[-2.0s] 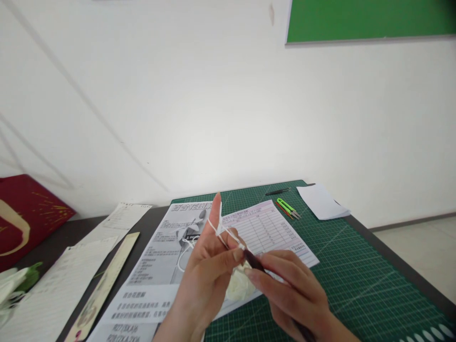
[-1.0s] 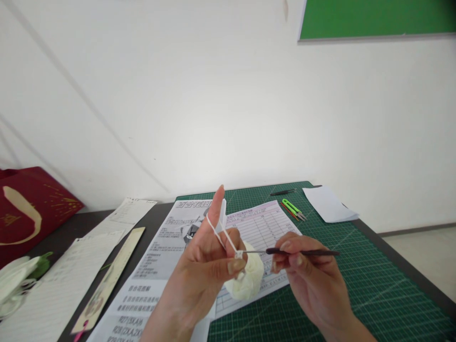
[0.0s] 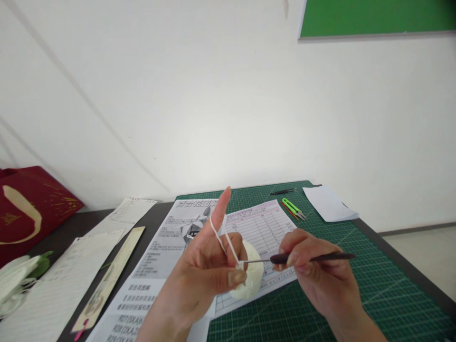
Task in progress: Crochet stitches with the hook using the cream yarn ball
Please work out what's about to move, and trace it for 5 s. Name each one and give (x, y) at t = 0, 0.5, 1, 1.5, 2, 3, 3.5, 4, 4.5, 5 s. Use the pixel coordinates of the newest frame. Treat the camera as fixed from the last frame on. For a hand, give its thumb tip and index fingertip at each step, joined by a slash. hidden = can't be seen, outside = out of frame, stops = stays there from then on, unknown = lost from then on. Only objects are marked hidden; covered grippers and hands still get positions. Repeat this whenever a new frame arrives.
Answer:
dark-handled crochet hook: (299, 258) (296, 252) (292, 250) (289, 239) (290, 237) (290, 254) (291, 244) (292, 247) (295, 252) (295, 255)
small cream crochet piece with working yarn: (240, 266) (242, 260) (241, 252) (244, 240) (254, 247) (246, 249) (242, 251) (240, 252) (241, 258) (239, 265)
left hand: (244, 274)/(227, 193) (249, 264)/(225, 193) (245, 251)/(232, 202) (249, 239)/(201, 192) (258, 244)/(217, 193) (251, 249)/(222, 193) (249, 250)/(219, 192) (246, 256)/(220, 193) (245, 264)/(226, 195) (242, 270)/(232, 199)
right hand: (298, 263)/(294, 266) (297, 259)/(295, 257) (290, 253)/(288, 246) (280, 238)/(276, 233) (285, 228)/(278, 238) (281, 257)/(279, 246) (289, 248)/(287, 241) (292, 256)/(289, 248) (294, 259)/(291, 257) (294, 263)/(291, 261)

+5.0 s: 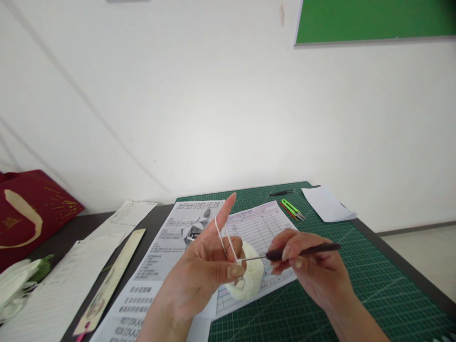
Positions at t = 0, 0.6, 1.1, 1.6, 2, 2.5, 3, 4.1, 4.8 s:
dark-handled crochet hook: (292, 253) (292, 249) (293, 253) (291, 251) (292, 247) (287, 238) (286, 238) (289, 249) (282, 255)
small cream crochet piece with working yarn: (239, 263) (241, 266) (239, 271) (242, 276) (243, 265) (248, 251) (252, 250) (248, 237) (247, 237)
left hand: (241, 268)/(231, 200) (247, 273)/(233, 201) (245, 283)/(241, 205) (247, 290)/(245, 207) (249, 270)/(233, 199) (247, 251)/(217, 195) (244, 255)/(209, 217) (251, 235)/(197, 202) (249, 236)/(192, 208)
right hand: (291, 260)/(288, 258) (292, 250)/(285, 243) (295, 261)/(289, 255) (294, 255)/(286, 250) (291, 247)/(285, 243) (287, 234)/(282, 234) (289, 233)/(282, 235) (276, 250)/(272, 238) (269, 253)/(270, 246)

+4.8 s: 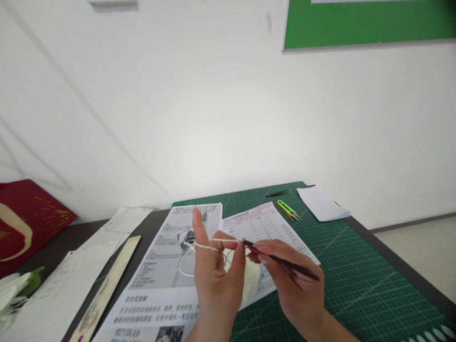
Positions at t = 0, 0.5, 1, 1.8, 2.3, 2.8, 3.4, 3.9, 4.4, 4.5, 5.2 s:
dark-handled crochet hook: (275, 258) (278, 277) (289, 270) (293, 254) (288, 257) (282, 250) (284, 247) (280, 245) (280, 263) (278, 268) (276, 269)
small cream crochet piece with working yarn: (241, 241) (242, 248) (240, 250) (238, 251) (242, 250) (242, 243) (245, 248) (241, 246) stops
left hand: (243, 241)/(186, 214) (244, 246)/(208, 204) (243, 247)/(205, 197) (238, 251)/(205, 197) (247, 249)/(214, 198) (243, 239)/(188, 207) (250, 247)/(223, 199) (245, 242)/(228, 203) (243, 236)/(204, 203) (245, 239)/(208, 203) (244, 238)/(202, 208)
right hand: (263, 256)/(263, 249) (271, 279)/(259, 271) (274, 271)/(268, 262) (292, 258)/(288, 252) (278, 262)/(276, 256) (272, 251)/(272, 241) (279, 246)/(274, 245) (277, 243)/(274, 243) (267, 264)/(265, 258) (267, 266)/(265, 260) (265, 273)/(260, 263)

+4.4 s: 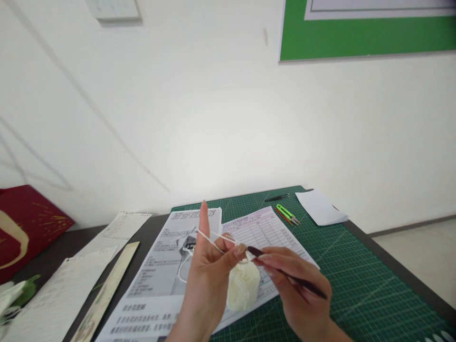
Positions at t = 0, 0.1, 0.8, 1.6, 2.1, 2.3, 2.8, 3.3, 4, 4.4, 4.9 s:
dark-handled crochet hook: (279, 269) (278, 274) (275, 275) (271, 244) (268, 243) (268, 243) (270, 244) (271, 245) (277, 247) (282, 250) (283, 248)
small cream crochet piece with working yarn: (242, 247) (241, 248) (241, 250) (237, 253) (236, 254) (236, 256) (235, 256) (236, 259) (237, 263) stops
left hand: (242, 242)/(204, 209) (244, 244)/(208, 209) (244, 244)/(202, 213) (240, 251)/(196, 205) (240, 254)/(197, 204) (241, 258)/(199, 204) (241, 257)/(203, 205) (241, 259)/(206, 206) (241, 264)/(212, 207) (242, 264)/(213, 207) (242, 259)/(207, 205)
right hand: (266, 270)/(264, 264) (267, 272)/(265, 265) (265, 279)/(259, 269) (274, 245)/(272, 242) (278, 237)/(272, 239) (278, 236)/(271, 238) (279, 239)/(273, 238) (281, 240)/(276, 239) (288, 244)/(284, 241) (293, 249)/(289, 247) (293, 245)/(287, 243)

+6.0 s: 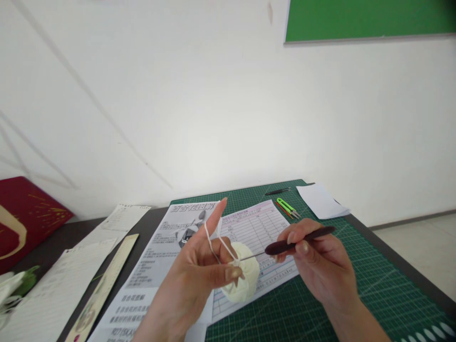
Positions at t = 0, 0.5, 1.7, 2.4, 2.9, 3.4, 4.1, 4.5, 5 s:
dark-handled crochet hook: (286, 245) (285, 243) (283, 238) (284, 242) (285, 240) (282, 238) stops
small cream crochet piece with working yarn: (236, 263) (236, 263) (237, 258) (236, 262) (238, 264) (240, 260) (247, 257) (249, 248) (247, 244)
left hand: (241, 265)/(222, 205) (244, 260)/(217, 200) (242, 255)/(209, 197) (242, 264)/(217, 200) (243, 262)/(216, 201) (244, 259)/(216, 199) (247, 258)/(237, 210) (254, 249)/(231, 207) (251, 247)/(208, 205)
right hand: (299, 242)/(295, 242) (297, 238)/(294, 238) (292, 232)/(289, 235) (297, 237)/(292, 236) (296, 230)/(292, 234) (292, 229)/(289, 234) (286, 223)/(291, 237) (282, 226)/(287, 239) (283, 225)/(287, 240)

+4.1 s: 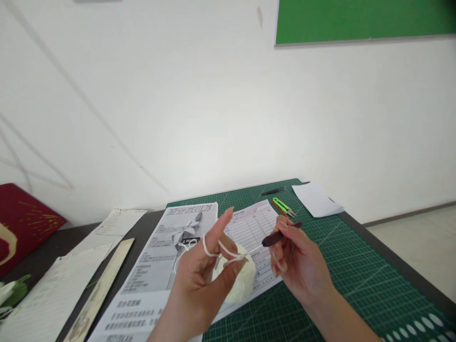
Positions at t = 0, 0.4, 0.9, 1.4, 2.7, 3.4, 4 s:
dark-handled crochet hook: (274, 237) (271, 236) (274, 235) (274, 263) (277, 243) (275, 241) (268, 237)
small cream crochet piece with working yarn: (239, 257) (243, 249) (241, 245) (241, 247) (226, 257) (248, 249) (247, 245)
left hand: (241, 258)/(230, 212) (247, 249)/(224, 208) (245, 247)/(203, 207) (242, 243)/(216, 212) (231, 260)/(202, 199) (248, 248)/(216, 209) (245, 242)/(232, 207)
right hand: (278, 223)/(284, 236) (275, 225)/(281, 239) (276, 225)/(280, 239) (262, 264)/(261, 253) (288, 241)/(285, 240) (266, 240)/(262, 239) (253, 245)/(254, 236)

